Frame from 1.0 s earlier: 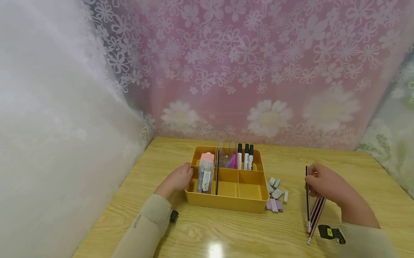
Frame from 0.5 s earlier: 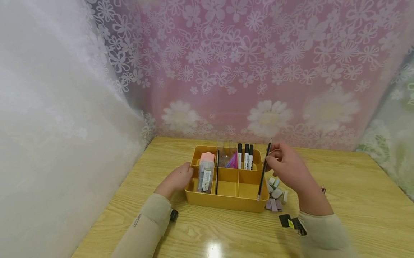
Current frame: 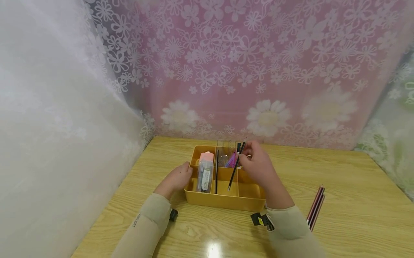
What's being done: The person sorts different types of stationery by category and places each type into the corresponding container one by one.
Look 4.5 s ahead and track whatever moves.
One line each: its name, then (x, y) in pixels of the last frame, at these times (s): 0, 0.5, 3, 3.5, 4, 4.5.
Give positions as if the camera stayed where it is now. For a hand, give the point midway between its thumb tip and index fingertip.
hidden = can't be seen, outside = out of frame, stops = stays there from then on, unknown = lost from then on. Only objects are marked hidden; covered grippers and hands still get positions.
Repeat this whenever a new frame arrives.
black pencil: (237, 166) (229, 173) (222, 175) stops
red striped pencil: (318, 214) (318, 214) (315, 224) (320, 213) (279, 189) (254, 170)
right hand: (245, 151) (234, 158) (325, 200) (320, 183) (283, 161) (263, 145)

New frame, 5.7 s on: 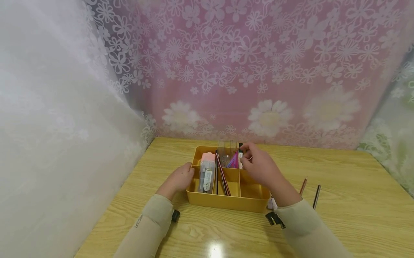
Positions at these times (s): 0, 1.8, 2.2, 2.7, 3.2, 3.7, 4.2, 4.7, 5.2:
red striped pencil: (303, 188) hidden (298, 195) (281, 180) (252, 163) (237, 173) (226, 175) stops

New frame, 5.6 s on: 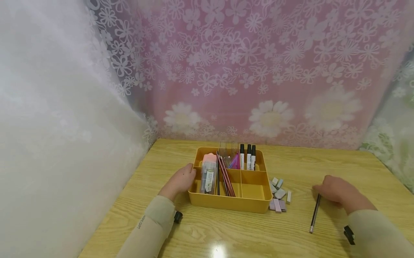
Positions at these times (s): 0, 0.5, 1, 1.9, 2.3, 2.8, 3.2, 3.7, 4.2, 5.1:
dark blue pencil: (316, 210) (322, 209) (327, 208) (260, 166) (244, 167) (240, 173) (231, 175) stops

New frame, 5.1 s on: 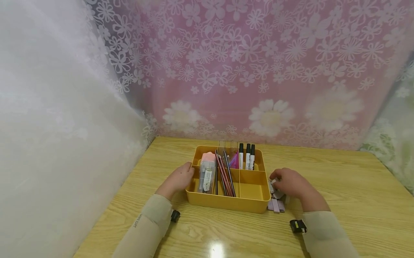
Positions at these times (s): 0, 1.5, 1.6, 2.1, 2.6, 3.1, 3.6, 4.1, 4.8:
off-white eraser: (273, 182) (243, 189) stops
pale grey eraser: (271, 188) (271, 188) (271, 188) (271, 188) (271, 186) (271, 185) (271, 183) (272, 173) (259, 197)
right hand: (276, 182) (260, 175) (262, 174) (270, 172) (269, 177) (268, 184) (269, 183) (272, 174) (260, 175)

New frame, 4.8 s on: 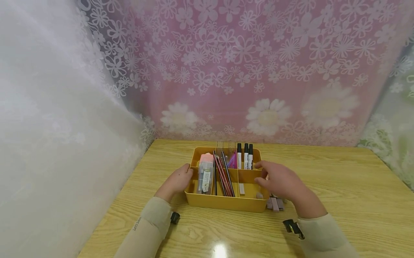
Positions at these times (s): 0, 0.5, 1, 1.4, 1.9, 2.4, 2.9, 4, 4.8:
pale blue eraser: hidden hidden (276, 183) (276, 183) (277, 181) (277, 179) (270, 172) (249, 198) (249, 198)
right hand: (258, 174) (269, 168) (275, 173) (277, 179) (279, 184) (278, 180) (272, 170) (264, 169) (268, 181)

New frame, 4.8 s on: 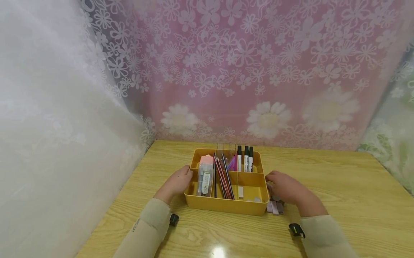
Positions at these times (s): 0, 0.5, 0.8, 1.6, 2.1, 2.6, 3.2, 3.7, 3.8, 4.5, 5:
pale lilac eraser: (270, 185) (270, 187) (270, 187) (270, 187) (270, 188) (270, 188) (272, 176) (255, 180) (254, 181) (244, 198) (244, 198)
right hand: (268, 184) (271, 187) (273, 186) (273, 186) (273, 187) (273, 188) (273, 176) (258, 180) (257, 180) (271, 177) (284, 188)

